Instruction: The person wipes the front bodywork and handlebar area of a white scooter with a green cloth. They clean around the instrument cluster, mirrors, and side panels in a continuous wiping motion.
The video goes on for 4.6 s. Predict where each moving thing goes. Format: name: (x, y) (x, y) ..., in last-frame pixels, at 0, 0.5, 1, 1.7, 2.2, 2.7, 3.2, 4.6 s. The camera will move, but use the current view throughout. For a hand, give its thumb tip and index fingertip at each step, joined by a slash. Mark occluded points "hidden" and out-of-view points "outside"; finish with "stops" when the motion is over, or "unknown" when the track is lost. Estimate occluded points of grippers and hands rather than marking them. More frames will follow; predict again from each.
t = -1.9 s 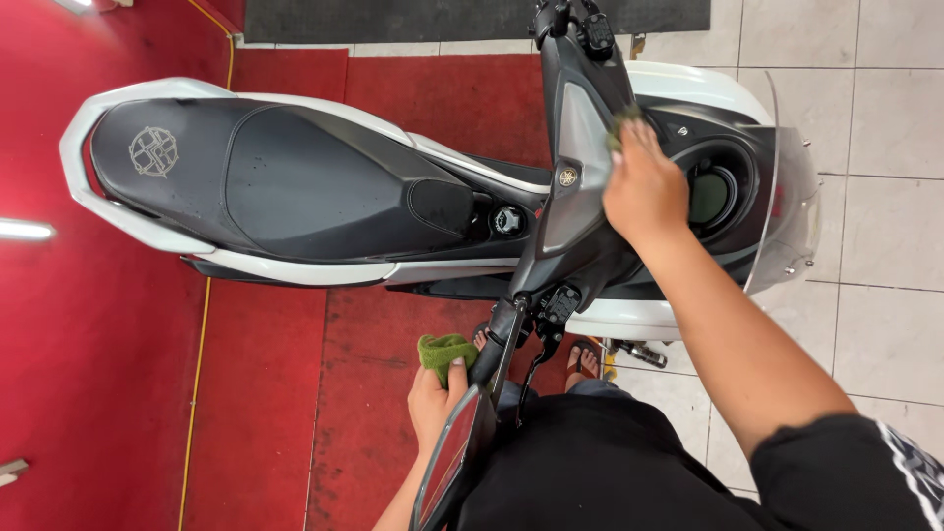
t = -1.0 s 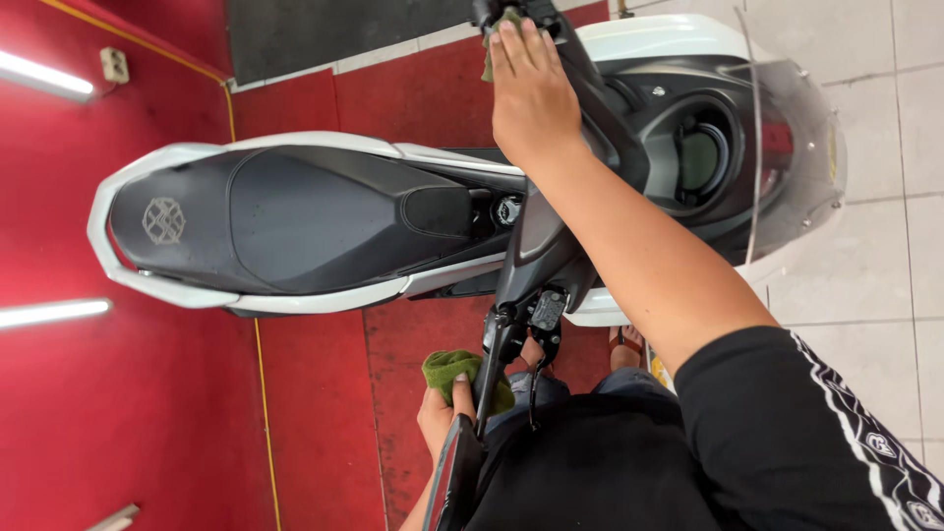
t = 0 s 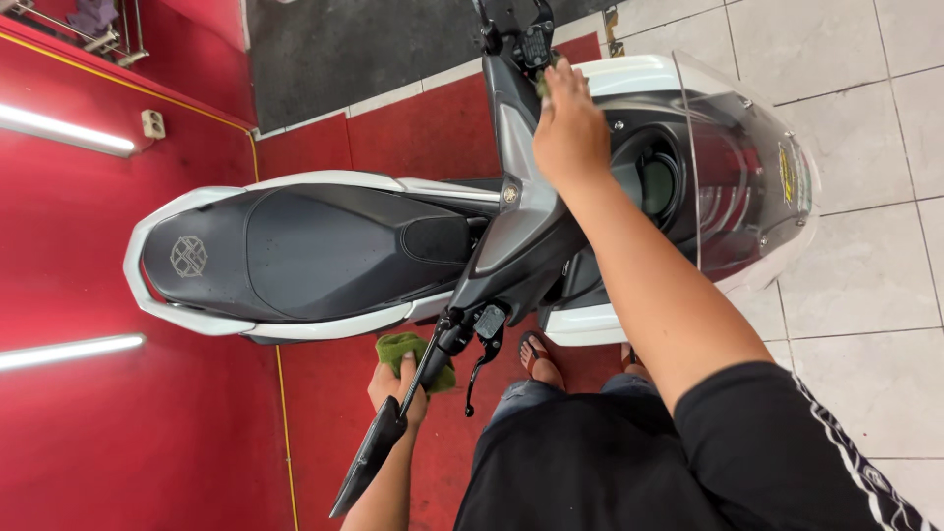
large green microfiber cloth: (411, 358) (412, 362) (421, 365) (426, 366) (419, 361) (418, 353) (419, 352) (431, 353)
small dark green applicator pad: (547, 80) (540, 78) (589, 102) (499, 99) (512, 62) (551, 41) (518, 24) (538, 177)
black scooter handlebar with mirror: (528, 209) (529, 213) (529, 213) (526, 218) (518, 214) (524, 203) (520, 205) (504, 220)
left hand: (407, 354)/(412, 357) (407, 352)/(412, 355) (415, 352)/(418, 357) (421, 354)/(421, 369) (417, 354)/(422, 362) (421, 354)/(424, 364) (423, 356)/(427, 361) (429, 352)/(442, 353)
right hand: (547, 104)/(548, 69) (545, 101)/(553, 60) (583, 91)/(575, 108) (514, 121)/(501, 85) (512, 93)/(517, 50) (536, 81)/(543, 51) (524, 52)/(536, 37) (552, 207)/(517, 174)

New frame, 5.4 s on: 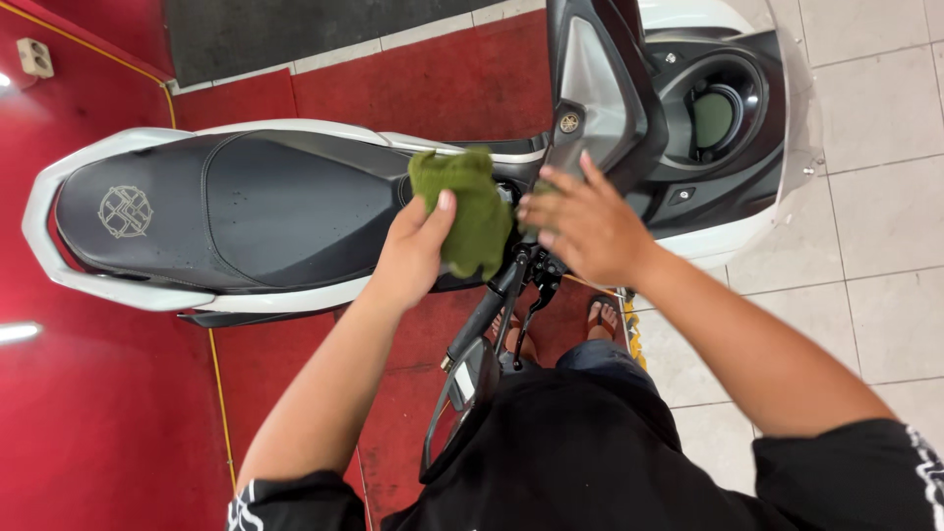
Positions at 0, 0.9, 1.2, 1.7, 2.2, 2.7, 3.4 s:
large green microfiber cloth: (463, 211) (607, 37) (592, 40) (641, 108) (544, 126) (422, 272) (403, 363)
small dark green applicator pad: (537, 204) (649, 206) (630, 208) (670, 287) (665, 46) outside outside
black scooter handlebar with mirror: (593, 133) (642, 146) (640, 158) (726, 136) (726, 136) (629, 130) (599, 136)
left hand: (448, 199)/(472, 195) (636, 88)/(628, 14) (605, 87)/(552, 37) (682, 156)/(680, 104) (535, 144)/(525, 130) (396, 247)/(374, 220) (380, 356)/(375, 342)
right hand: (551, 218)/(535, 197) (667, 215)/(685, 178) (627, 210)/(649, 155) (684, 268)/(661, 253) (658, 87)/(678, 43) outside outside/(620, 2)

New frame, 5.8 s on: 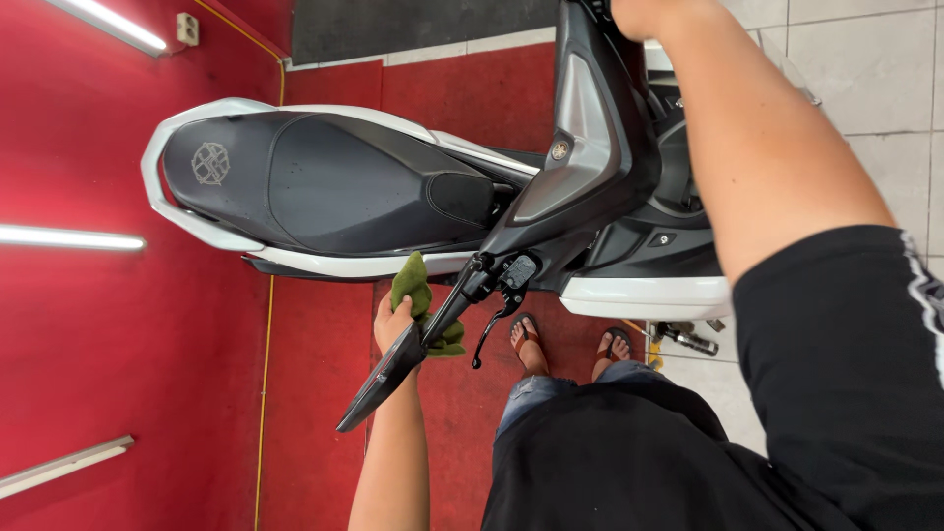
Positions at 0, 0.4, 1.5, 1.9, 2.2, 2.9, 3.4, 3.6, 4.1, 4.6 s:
large green microfiber cloth: (420, 302) (415, 301) (457, 252) (456, 312) (484, 363) (477, 294) (488, 315) (497, 323) (499, 316) (507, 338)
small dark green applicator pad: hidden (612, 63) (601, 326) (635, 353) (651, 356) (613, 366) (624, 359) (617, 354) (608, 351) (547, 354)
left hand: (404, 295)/(406, 283) (404, 298)/(400, 286) (494, 299)/(476, 275) (472, 349)/(468, 344) (444, 329)/(453, 331) (498, 312)/(487, 308) (525, 333)/(497, 307) (533, 332)/(491, 308) (535, 318)/(490, 291) (537, 384)/(530, 345)

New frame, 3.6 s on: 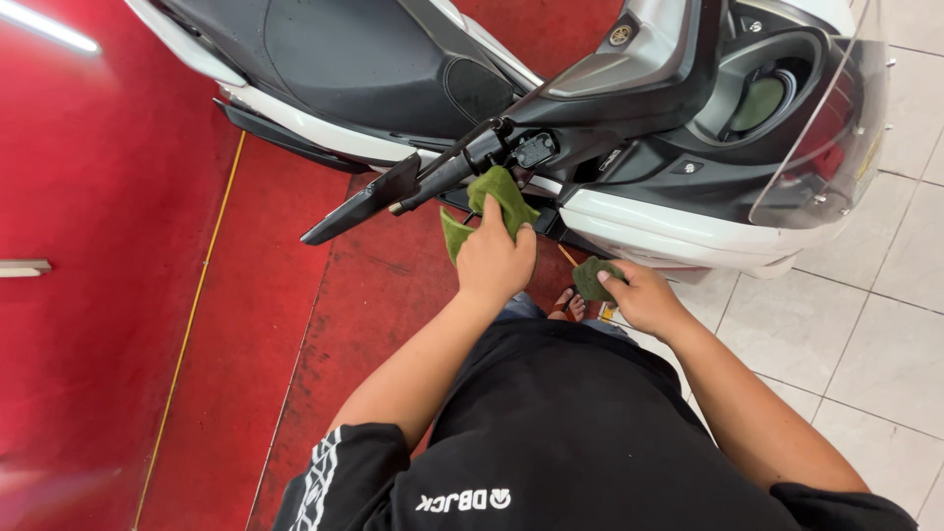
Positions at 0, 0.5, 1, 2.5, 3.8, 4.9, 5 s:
large green microfiber cloth: (493, 207) (497, 200) (500, 221) (468, 235) (437, 236) (490, 212) (511, 218)
small dark green applicator pad: (596, 279) (590, 272) (537, 246) hidden (505, 184) (564, 286) (556, 286)
black scooter handlebar with mirror: (643, 59) (643, 59) (643, 59) (597, 85) (588, 93) stops
left hand: (527, 224)/(489, 191) (536, 209)/(494, 173) (516, 277)/(521, 238) (467, 254)/(466, 198) (436, 235)/(456, 236) (494, 190)/(484, 186) (504, 189)/(492, 183)
right hand: (601, 275)/(594, 276) (601, 260)/(589, 256) (509, 194)/(509, 198) (480, 168)/(478, 161) (516, 208)/(517, 184) (564, 287)/(565, 285) (556, 287)/(559, 287)

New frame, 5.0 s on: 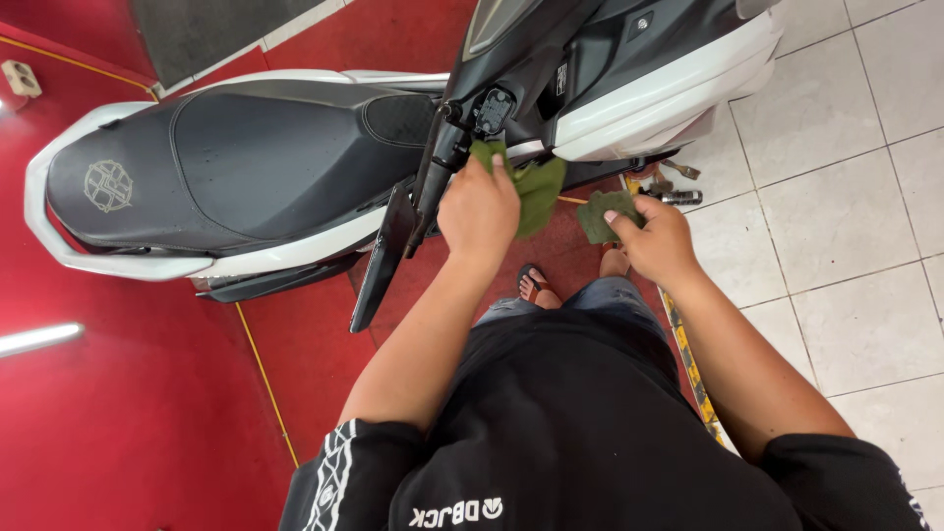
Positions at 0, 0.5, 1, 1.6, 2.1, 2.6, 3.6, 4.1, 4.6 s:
large green microfiber cloth: (524, 186) (534, 195) (495, 119) (562, 182) (616, 233) (614, 202) (547, 322) (554, 332) (542, 345)
small dark green applicator pad: (606, 215) (586, 219) (617, 200) (445, 184) (528, 82) (597, 213) (597, 276) (571, 256) (623, 314)
black scooter handlebar with mirror: (519, 24) (519, 24) (519, 24) outside outside outside outside stops
left hand: (500, 164)/(483, 169) (515, 168)/(506, 158) (497, 164)/(486, 121) (503, 248)/(490, 235) (602, 229)/(579, 242) (589, 214)/(571, 229) (501, 312)/(504, 279) (498, 335)/(493, 288) (494, 334)/(491, 296)
right hand: (608, 215)/(609, 214) (590, 217)/(588, 209) (620, 189)/(611, 187) (467, 209)/(426, 169) (546, 96)/(516, 64) (618, 258)/(606, 223) (614, 279)/(594, 261) (599, 287)/(572, 250) (626, 287)/(627, 266)

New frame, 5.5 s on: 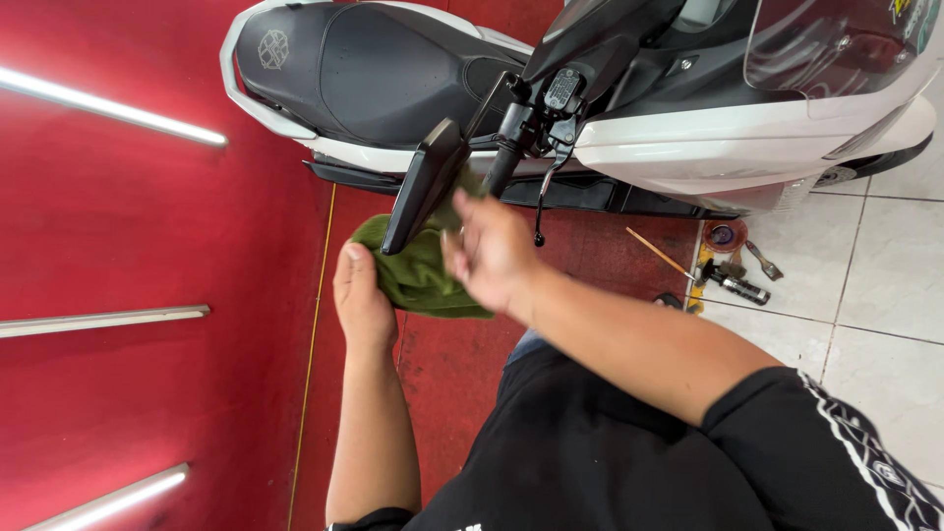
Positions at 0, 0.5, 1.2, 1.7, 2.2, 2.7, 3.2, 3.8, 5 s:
large green microfiber cloth: (420, 274) (385, 254) (452, 214) (466, 191) (487, 204) (483, 210) (487, 219) (488, 199) (458, 248)
small dark green applicator pad: (460, 199) (413, 232) (497, 175) (490, 93) (458, 120) (547, 113) (541, 86) (471, 120) (502, 149)
black scooter handlebar with mirror: (597, 22) (597, 22) outside outside outside stops
left hand: (350, 243)/(381, 228) (343, 226)/(378, 207) (437, 188)/(461, 148) (472, 211)/(435, 144) (468, 201)/(448, 145) (440, 183)/(462, 150) (443, 194)/(458, 158) (463, 206)/(450, 148) (425, 166)/(454, 177)
right hand: (455, 194)/(447, 206) (443, 235)/(408, 208) (503, 184)/(483, 171) (503, 128)/(489, 112) (467, 133)/(466, 132) (554, 124)/(532, 123) (519, 120)/(506, 110) (473, 141)/(462, 136) (501, 159)/(494, 131)

